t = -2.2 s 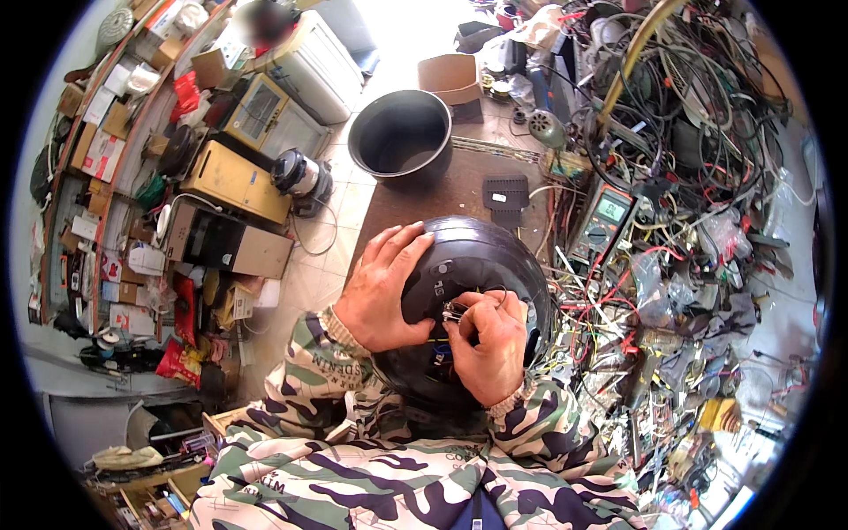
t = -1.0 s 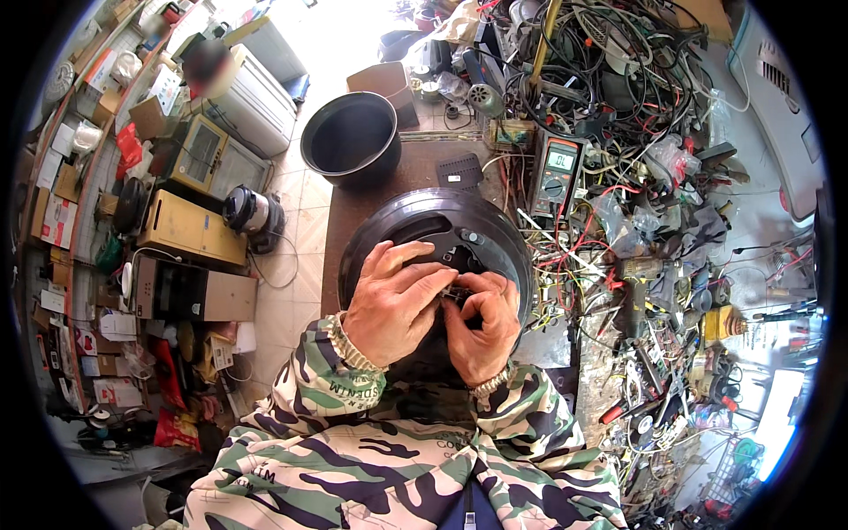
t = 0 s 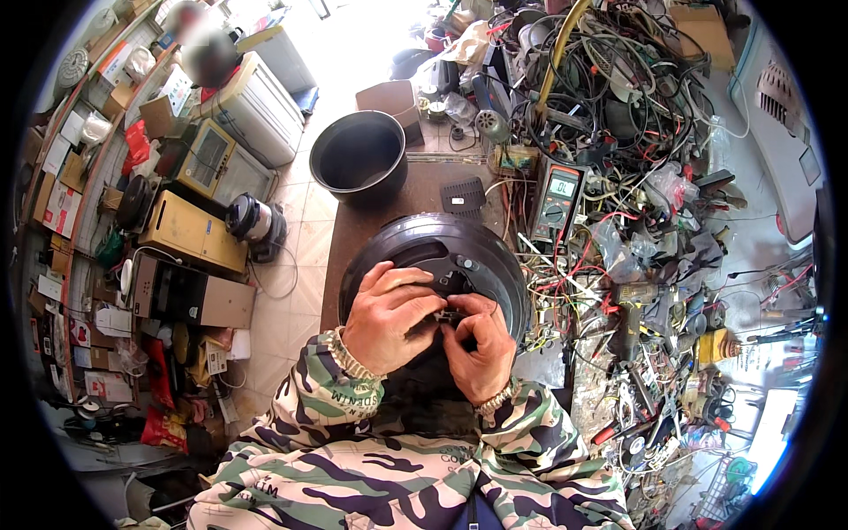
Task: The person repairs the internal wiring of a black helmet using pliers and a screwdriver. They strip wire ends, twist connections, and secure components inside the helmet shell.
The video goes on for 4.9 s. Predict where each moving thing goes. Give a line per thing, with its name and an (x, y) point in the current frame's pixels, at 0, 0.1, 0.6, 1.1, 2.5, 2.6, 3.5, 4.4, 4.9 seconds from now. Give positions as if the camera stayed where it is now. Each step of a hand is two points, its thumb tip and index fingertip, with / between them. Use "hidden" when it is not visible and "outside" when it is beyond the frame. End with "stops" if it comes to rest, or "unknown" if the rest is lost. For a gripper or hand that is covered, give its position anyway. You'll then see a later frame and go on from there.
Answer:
small metal switch component with wires: (448, 315) (446, 311) (450, 305) (445, 305) (444, 303) (443, 302) (445, 294) stops
left hand: (430, 322)/(441, 303) (429, 319)/(438, 300) (427, 315)/(438, 296) (426, 317)/(436, 299) (420, 313)/(421, 298) (420, 312)/(420, 299) (423, 318)/(424, 300) stops
right hand: (446, 327)/(462, 333) (446, 331)/(458, 331) (467, 320)/(467, 305) (456, 334)/(451, 309) (457, 322)/(455, 305) (457, 323)/(455, 305) (450, 313)/(453, 300) stops

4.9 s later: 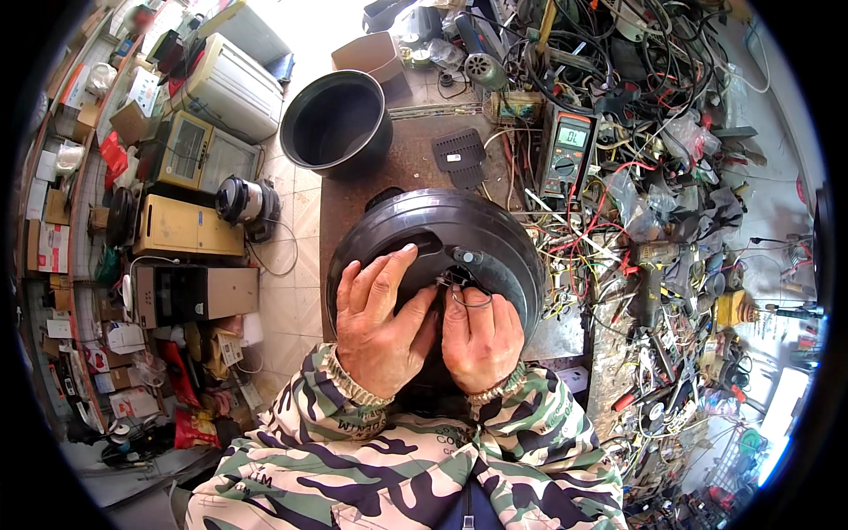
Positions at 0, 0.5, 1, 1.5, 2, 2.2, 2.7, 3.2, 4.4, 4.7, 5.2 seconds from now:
left hand: (423, 316)/(428, 291) (426, 313)/(433, 283) (426, 314)/(440, 275) (435, 309)/(448, 270) (437, 306)/(449, 266) (440, 305)/(448, 263) (440, 303)/(449, 260) (439, 304)/(444, 259) (437, 298)/(443, 253) stops
right hand: (455, 305)/(457, 287) (450, 303)/(455, 282) (451, 301)/(456, 280) (459, 293)/(465, 275) (463, 289)/(463, 269) (467, 286)/(464, 261) (468, 282)/(464, 262) (465, 282)/(458, 258) (465, 273)/(457, 253) (463, 272)/(452, 247) (469, 282)/(456, 255)

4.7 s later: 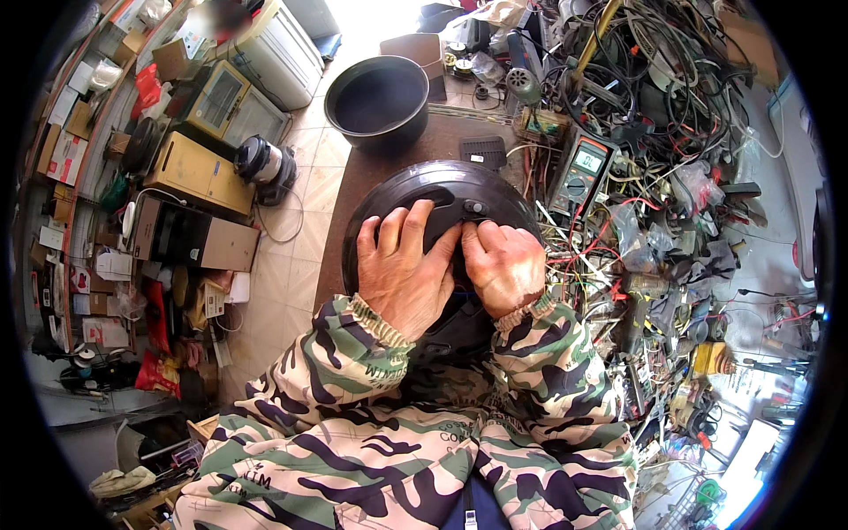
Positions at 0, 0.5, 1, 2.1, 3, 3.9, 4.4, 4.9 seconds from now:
small metal switch component with wires: hidden hidden (464, 230) (458, 224) (447, 213) hidden hidden hidden
left hand: (441, 269)/(457, 223) (440, 270)/(454, 226) (439, 269)/(451, 227) (435, 267)/(447, 221) (425, 249)/(435, 203) (429, 257)/(439, 211) (431, 260)/(438, 214) (432, 262)/(430, 220)
right hand: (471, 249)/(467, 224) (475, 259)/(470, 231) (477, 267)/(482, 239) (463, 241)/(464, 225) (473, 226)/(468, 205) (456, 229)/(458, 217) stops

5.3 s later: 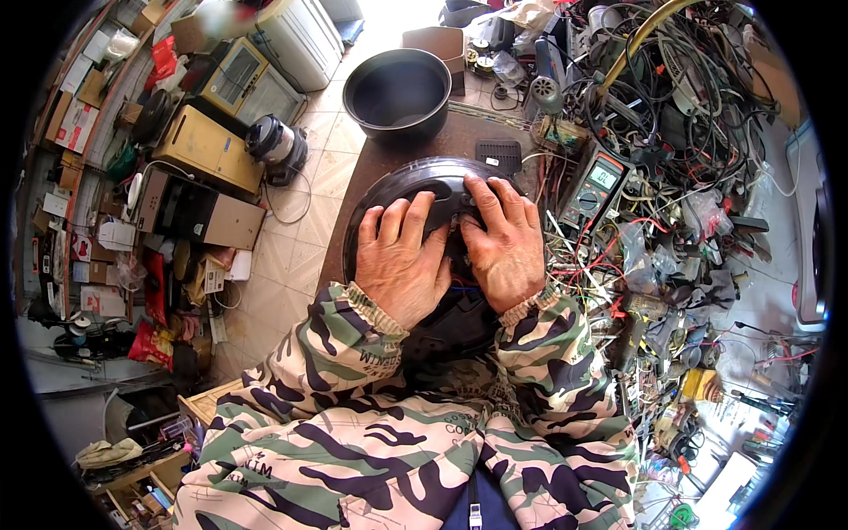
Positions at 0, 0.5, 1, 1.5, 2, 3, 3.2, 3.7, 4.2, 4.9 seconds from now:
red-handled screwdriver: hidden hidden hidden hidden hidden hidden hidden hidden (585, 433) (620, 424)
left hand: (440, 262)/(442, 222) (440, 261)/(442, 228) (445, 247)/(437, 233) (444, 239)/(438, 236) (440, 251)/(435, 233) (454, 266)/(449, 220) (453, 261)/(447, 217) (425, 248)/(430, 203) (407, 232)/(417, 193) (434, 244)/(436, 201)
right hand: (469, 234)/(469, 221) (464, 235)/(464, 220) (460, 240)/(460, 225) (461, 242)/(464, 228) (455, 245)/(458, 231) (474, 225)/(475, 211) (473, 222)/(471, 206) (639, 305)/(643, 298) (521, 369)/(527, 370) (572, 429)/(573, 442)

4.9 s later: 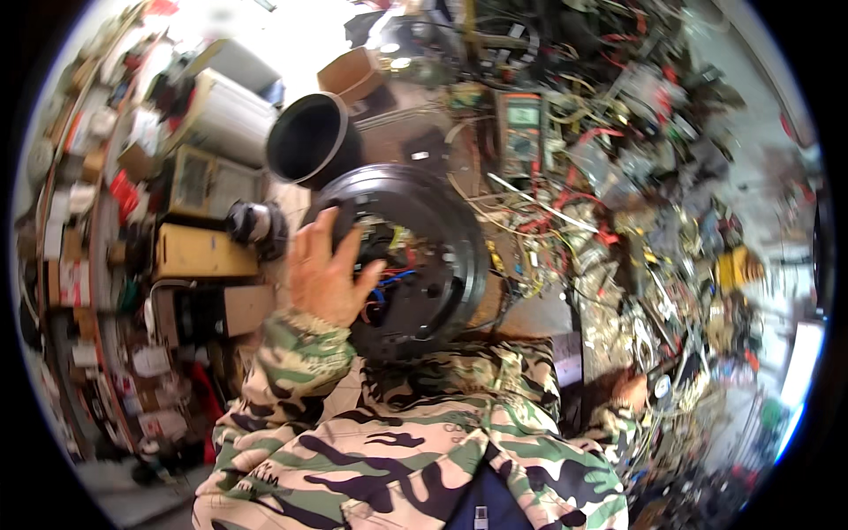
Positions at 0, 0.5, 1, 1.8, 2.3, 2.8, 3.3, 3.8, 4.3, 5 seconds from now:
round black helmet-like appliance shell: (395, 262) (385, 262) (379, 265) (380, 269) (380, 270) (380, 269) (380, 270) (381, 270) (379, 269) (375, 259)
red-handled screwdriver: (659, 350) (683, 328) (442, 211) (429, 208) (395, 205) (386, 198) (376, 198) (383, 191) (376, 199) hidden
left hand: (371, 265)/(353, 228) (386, 269)/(366, 230) (396, 270)/(371, 234) (401, 274)/(377, 238) (403, 273)/(376, 235) (401, 271)/(374, 236) (405, 272)/(376, 237) (404, 271)/(376, 236) (397, 268)/(369, 232) (382, 252)/(358, 216)
right hand: (626, 367)/(634, 379) (673, 327)/(684, 318) (406, 220)/(408, 185) (392, 218)/(392, 189) (343, 228)/(338, 186) (338, 222)/(339, 195) (335, 213)/(328, 190) (336, 213)/(341, 191) (325, 223)/(331, 195) (315, 185)/(319, 165)

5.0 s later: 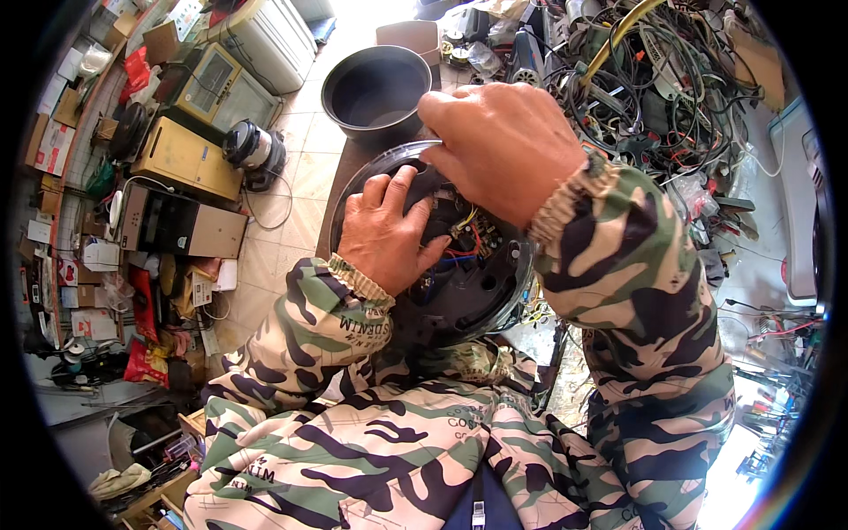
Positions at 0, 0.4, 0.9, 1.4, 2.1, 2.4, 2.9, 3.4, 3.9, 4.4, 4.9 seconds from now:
round black helmet-like appliance shell: (432, 242) (418, 239) (426, 238) (429, 240) (431, 237) (434, 236) (451, 236) (471, 246) stops
red-handled screwdriver: hidden hidden (433, 131) (456, 138) (472, 134) (482, 139) (622, 214) hidden hidden hidden hidden
left hand: (442, 239)/(431, 193) (425, 232)/(407, 189) (437, 233)/(420, 189) (429, 231)/(406, 220) (416, 199)/(425, 156) (435, 201)/(446, 158) (457, 202)/(475, 162) (470, 216)/(492, 173) (480, 213)/(501, 194) (481, 210)/(496, 196) (489, 214)/(490, 198)
right hand: (445, 151)/(458, 133) (420, 150)/(435, 124) (433, 132)/(438, 116) (455, 142)/(463, 122) (464, 140)/(473, 117) (473, 151)/(491, 131) (648, 192)/(645, 178) (536, 251)/(565, 240) (536, 251)/(558, 240) (533, 253)/(554, 241) (531, 256)/(553, 243)

